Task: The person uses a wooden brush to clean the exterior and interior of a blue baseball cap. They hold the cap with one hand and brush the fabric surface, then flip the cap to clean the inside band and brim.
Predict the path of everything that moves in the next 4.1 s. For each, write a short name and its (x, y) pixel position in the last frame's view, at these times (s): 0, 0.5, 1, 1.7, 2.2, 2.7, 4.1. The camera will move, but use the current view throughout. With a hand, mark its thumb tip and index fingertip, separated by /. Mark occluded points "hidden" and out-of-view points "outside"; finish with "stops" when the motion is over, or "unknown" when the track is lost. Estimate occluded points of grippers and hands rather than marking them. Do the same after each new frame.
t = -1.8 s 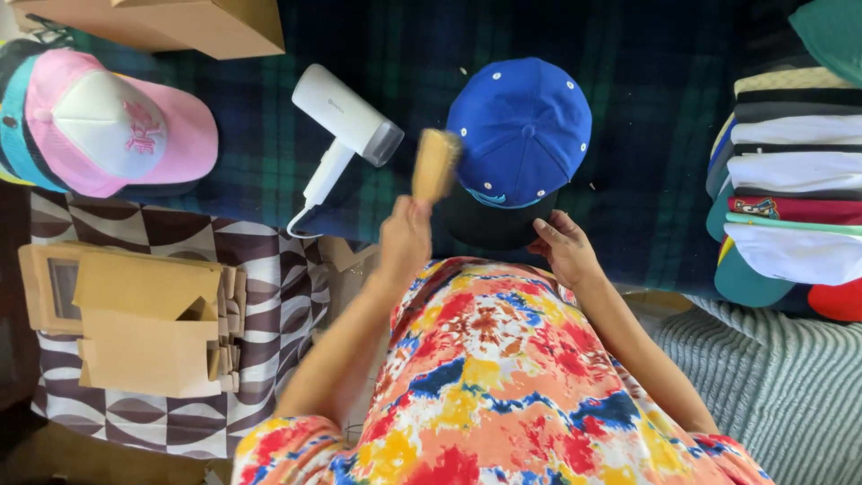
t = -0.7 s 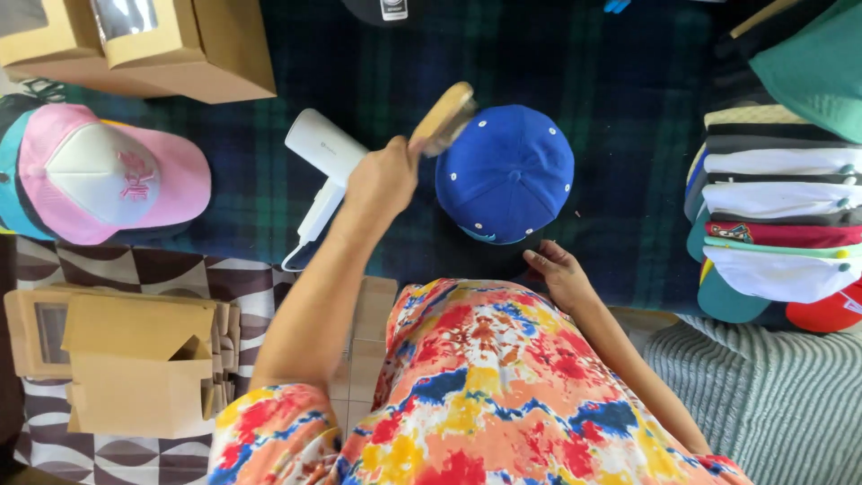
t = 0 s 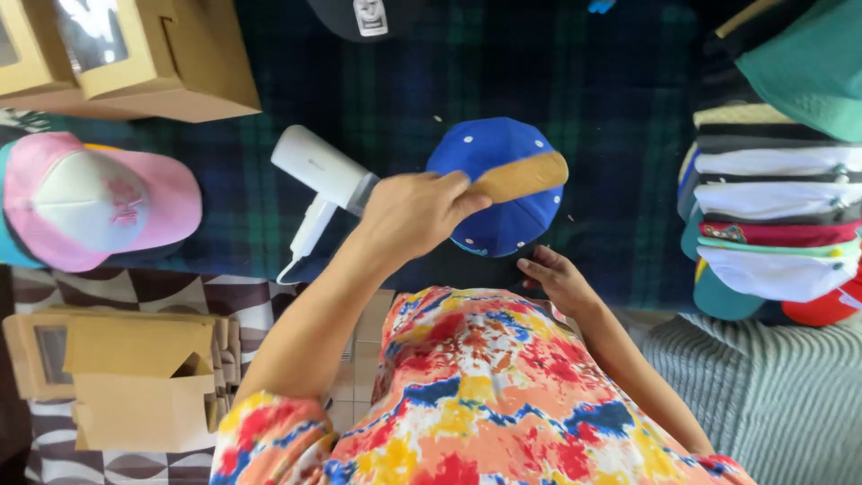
wooden brush: (519, 179) (504, 115) (493, 170) (526, 110) (562, 139) (569, 126) (567, 166)
left hand: (489, 197)/(452, 201) (512, 178)/(503, 188) (450, 258)/(416, 227) (527, 248)/(539, 235) (526, 251)/(535, 237) (527, 253)/(535, 240) (437, 254)/(438, 250)
right hand: (514, 261)/(519, 262) (522, 262)/(547, 215) (544, 195)/(531, 167) (557, 121)/(553, 122) (592, 184)/(601, 147) (599, 170)/(607, 140) (582, 209)/(578, 212)

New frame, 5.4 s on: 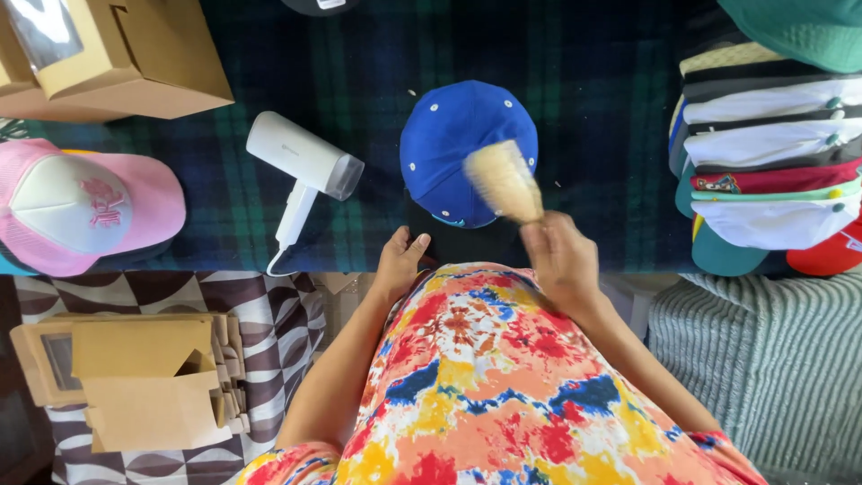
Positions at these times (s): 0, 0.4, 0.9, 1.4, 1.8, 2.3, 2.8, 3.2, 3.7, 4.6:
blue baseball cap: (467, 167) (469, 166) (464, 178) (462, 180) (460, 182) (455, 180) stops
wooden brush: (506, 185) (569, 181) (496, 217) (498, 256) (390, 240) (362, 212) (404, 237) (525, 221) (411, 260) (344, 168)
left hand: (423, 237)/(423, 236) (442, 251)/(434, 270) (478, 253)/(476, 275) (469, 297)/(473, 274) (378, 258)/(358, 277) (335, 225)/(322, 240) (390, 249)/(367, 265) (520, 301)/(499, 255) (370, 298)/(391, 290) (307, 184)/(307, 177)
right hand: (531, 226)/(534, 227) (584, 225)/(590, 228) (555, 162)/(553, 164) (458, 123)/(443, 94) (460, 123)/(447, 94) (459, 122)/(448, 92) (461, 121)/(448, 93) (455, 123)/(440, 98) (457, 121)/(445, 92) (462, 121)/(451, 93)

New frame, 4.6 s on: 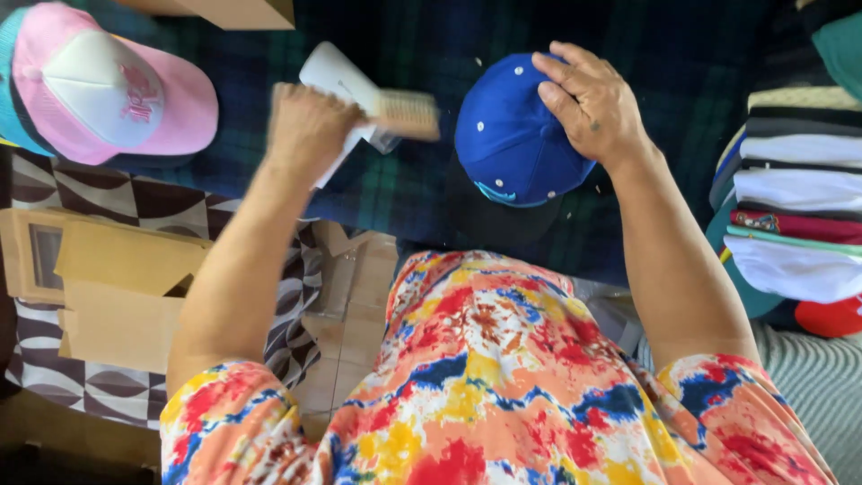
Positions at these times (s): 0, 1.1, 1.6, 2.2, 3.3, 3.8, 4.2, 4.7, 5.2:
blue baseball cap: (523, 144) (524, 141) (525, 145) (536, 117) (522, 151) (520, 152) (517, 151) (515, 145) (523, 145)
wooden brush: (400, 115) (531, 101) (533, 108) (589, 50) (574, 62) (619, 122) (615, 163) (633, 153) (539, 207)
left hand: (359, 121)/(359, 115) (488, 142)/(470, 147) (486, 134)/(466, 139) (530, 140)/(539, 128) (462, 199)/(448, 171) (460, 200)/(446, 182) (463, 205)/(454, 192) (453, 203)/(448, 192) (463, 201)/(457, 191)
right hand: (546, 88)/(539, 58) (589, 120)/(601, 92) (589, 125)/(601, 94) (535, 145)/(566, 106) (598, 75)/(592, 78) (622, 163)/(631, 138) (614, 202)/(633, 180) (630, 201)/(629, 194) (559, 235)/(571, 232)

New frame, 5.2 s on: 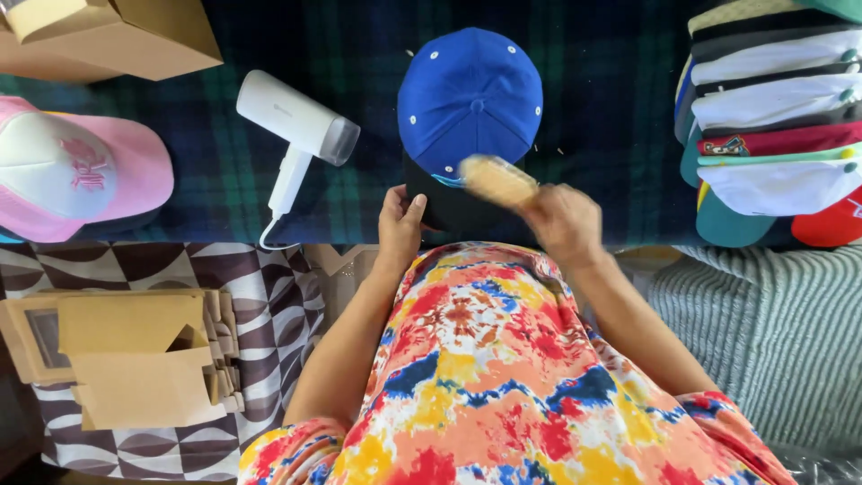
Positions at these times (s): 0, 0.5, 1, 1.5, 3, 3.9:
blue baseball cap: (469, 125) (469, 124) (466, 130) (475, 137) outside (488, 116)
wooden brush: (500, 183) (459, 197) (554, 108) (549, 139) hidden (594, 87)
left hand: (423, 195)/(416, 186) (414, 197)/(416, 196) (414, 194)/(419, 193) (418, 196)/(417, 194) outside (443, 160)/(450, 162)
right hand: (524, 207)/(537, 201) (495, 205)/(497, 196) (560, 148)/(548, 162) (553, 146)/(545, 170) outside (554, 50)/(528, 64)

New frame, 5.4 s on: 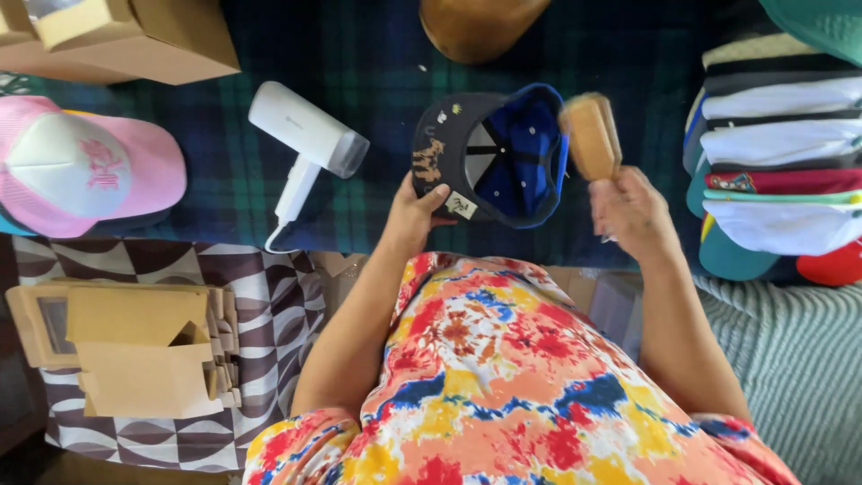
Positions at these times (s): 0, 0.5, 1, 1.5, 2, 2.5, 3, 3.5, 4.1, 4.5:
blue baseball cap: (492, 156) (496, 168) (509, 161) (512, 164) (503, 168) (511, 159) (501, 175) (511, 165) stops
wooden brush: (593, 139) (499, 89) (460, 196) (460, 194) (482, 120) (454, 167) (491, 141) (477, 152) (505, 122) (524, 109)
left hand: (447, 188)/(430, 162) (461, 214)/(451, 193) (466, 223)/(461, 212) (473, 226)/(466, 223) (472, 226)/(467, 225) (474, 226)/(470, 225) (462, 225)/(458, 222) (471, 226)/(466, 223) stops
right hand: (594, 184)/(593, 197) (513, 129)/(521, 148) (484, 213)/(507, 224) (490, 209)/(501, 217) (499, 151)/(508, 173) (480, 197)/(499, 198) (517, 166)/(525, 176) (501, 186)/(514, 186) (508, 166)/(519, 186) (528, 148)/(533, 169)

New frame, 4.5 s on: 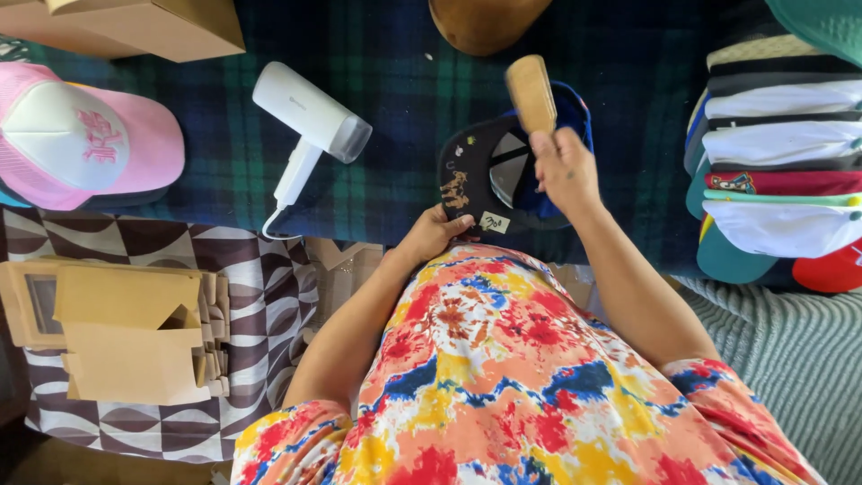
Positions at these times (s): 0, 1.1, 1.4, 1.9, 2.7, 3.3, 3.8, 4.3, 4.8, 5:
wooden brush: (532, 97) (493, 136) (514, 101) (460, 194) (543, 102) (493, 142) (491, 116) (462, 167) (494, 122) (485, 133)
right hand: (534, 137)/(537, 159) (509, 171)/(525, 189) (521, 137)/(532, 163) (485, 206)/(513, 205) (535, 145)/(539, 162) (517, 176)/(530, 179) (508, 151)/(529, 161) (507, 190)/(508, 188) (513, 152)/(539, 162) (526, 167)/(528, 164)

